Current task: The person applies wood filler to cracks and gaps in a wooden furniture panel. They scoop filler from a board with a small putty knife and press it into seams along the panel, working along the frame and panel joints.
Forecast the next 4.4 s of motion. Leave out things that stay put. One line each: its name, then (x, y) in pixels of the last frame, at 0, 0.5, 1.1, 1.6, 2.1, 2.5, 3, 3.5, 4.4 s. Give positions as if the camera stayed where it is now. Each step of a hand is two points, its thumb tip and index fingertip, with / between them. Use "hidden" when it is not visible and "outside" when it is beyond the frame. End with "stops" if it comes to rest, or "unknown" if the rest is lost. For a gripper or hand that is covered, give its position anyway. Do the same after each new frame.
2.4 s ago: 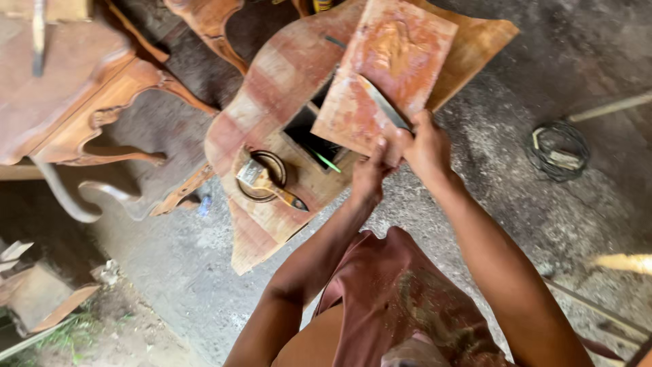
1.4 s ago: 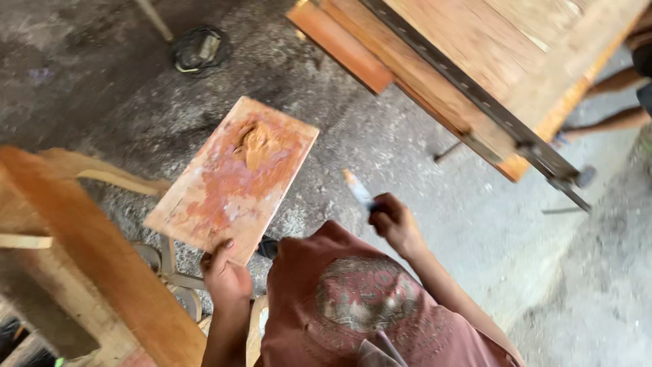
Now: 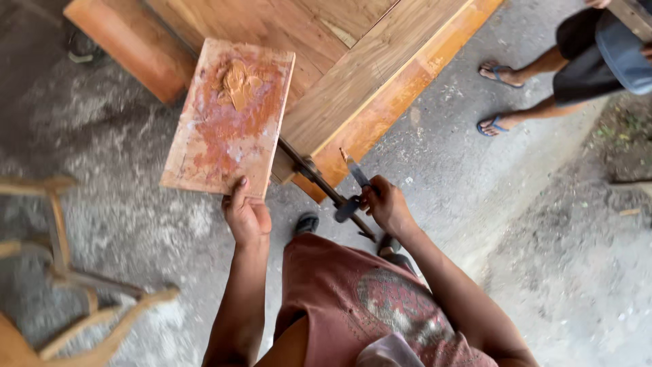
rectangular board with orange wood filler: (230, 118) (294, 142) (394, 7) outside stops
small putty knife with dark handle: (362, 179) (433, 151) (519, 73) outside (372, 40) (359, 63) (304, 82) (277, 90) (284, 103)
left hand: (243, 180)/(233, 164) (323, 204)/(297, 188) (404, 66)/(402, 63) (400, 34)/(394, 44) (254, 148)/(229, 177) (252, 151)/(233, 177) (250, 154)/(229, 179) stops
right hand: (367, 188)/(369, 192) (443, 158)/(442, 164) (524, 82)/(518, 93) outside/(479, 0) (380, 41)/(365, 38) (369, 55)/(354, 55) (313, 77)/(301, 78) (283, 84)/(274, 90) (283, 95)/(274, 104)

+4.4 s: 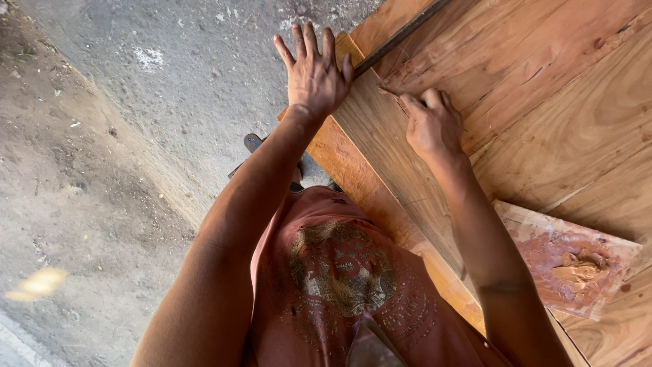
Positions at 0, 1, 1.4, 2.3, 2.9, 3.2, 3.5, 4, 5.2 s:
small putty knife with dark handle: (406, 104) (400, 109) (444, 108) (418, 129) (433, 131) (424, 136) (423, 133) (420, 127) (417, 121)
right hand: (416, 104)/(408, 92) (409, 111)/(413, 97) (438, 121)/(440, 102) (424, 142)/(417, 122) (436, 144)/(432, 127) (428, 152)/(424, 131) (429, 144)/(423, 125) (422, 136)/(419, 118) (423, 120)/(414, 107)

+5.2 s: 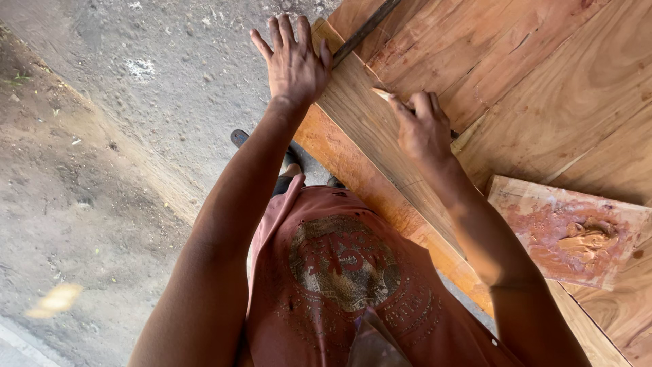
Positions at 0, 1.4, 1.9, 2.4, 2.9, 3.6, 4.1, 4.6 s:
small putty knife with dark handle: (400, 105) (435, 62) (505, 156) (547, 274) (556, 259) (488, 69) (434, 30) (451, 27)
left hand: (321, 42)/(296, 16) (322, 42)/(297, 17) (337, 50)/(301, 15) (323, 41)/(293, 19) (322, 41)/(296, 16) (361, 23)/outside (363, 30)/(324, 5) (365, 28)/(327, 2)
right hand: (406, 104)/(395, 91) (436, 81)/(434, 55) (508, 169)/(509, 151) (543, 284)/(551, 271) (550, 272)/(558, 254) (489, 78)/(492, 59) (441, 44)/(446, 32) (456, 46)/(455, 33)

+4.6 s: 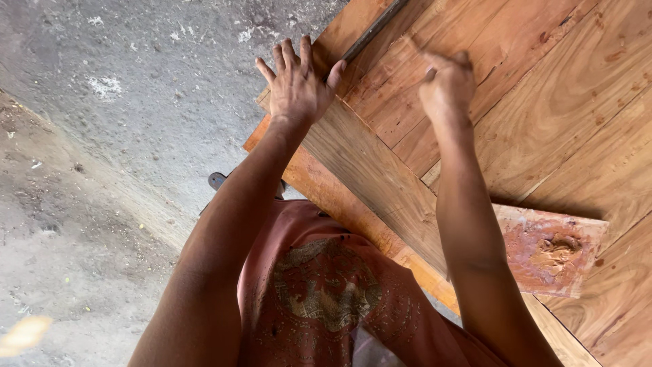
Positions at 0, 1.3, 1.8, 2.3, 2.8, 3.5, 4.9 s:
small putty knife with dark handle: (422, 55) (427, 56) (398, 67) (427, 53) (411, 53) (413, 67) (387, 86)
right hand: (428, 73)/(427, 61) (425, 75)/(419, 57) (409, 79)/(410, 68) (425, 67)/(424, 53) (423, 72)/(425, 54) (422, 79)/(416, 63) (404, 98)/(391, 81)

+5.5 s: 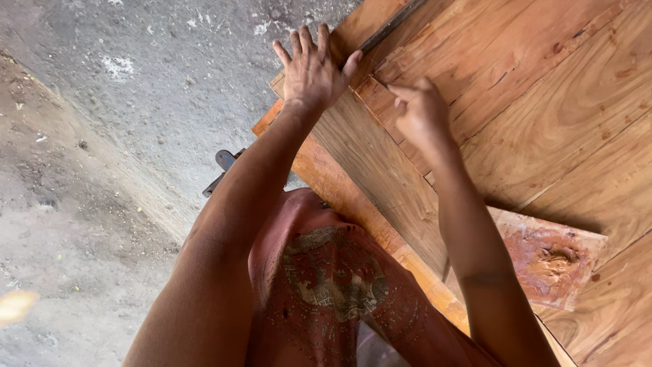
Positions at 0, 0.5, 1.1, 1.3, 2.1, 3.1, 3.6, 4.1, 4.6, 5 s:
small putty knife with dark handle: (388, 89) (386, 95) (377, 102) (384, 94) (415, 65) (401, 68) (443, 46) (446, 43) (441, 37) (434, 44)
right hand: (404, 99)/(396, 87) (396, 104)/(394, 87) (389, 119)/(383, 100) (394, 113)/(388, 92) (412, 95)/(407, 77) (411, 84)/(405, 70) (448, 65)/(444, 48) (452, 51)/(453, 42) (450, 57)/(448, 43) (447, 57)/(440, 39)

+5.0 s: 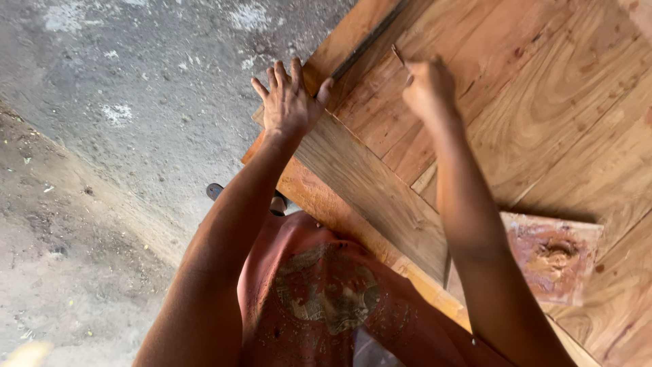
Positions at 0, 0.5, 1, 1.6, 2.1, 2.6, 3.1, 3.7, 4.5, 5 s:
small putty knife with dark handle: (404, 63) (421, 57) (429, 42) (418, 54) (426, 45) (411, 61) (415, 52) (378, 87) (421, 154) (426, 153)
left hand: (327, 82)/(290, 59) (329, 81)/(290, 58) (330, 82)/(293, 60) (330, 82)/(292, 61) (330, 80)/(292, 57) (328, 78)/(290, 55) (328, 79)/(291, 56) (330, 76)/(293, 54) (335, 100)/(316, 52) (330, 92)/(314, 48)
right hand: (418, 73)/(409, 58) (429, 60)/(428, 61) (426, 56)/(422, 44) (424, 60)/(423, 49) (424, 61)/(419, 47) (419, 61)/(412, 52) (420, 58)/(417, 52) (384, 105)/(379, 93) (419, 164)/(428, 158) (423, 162)/(431, 162)

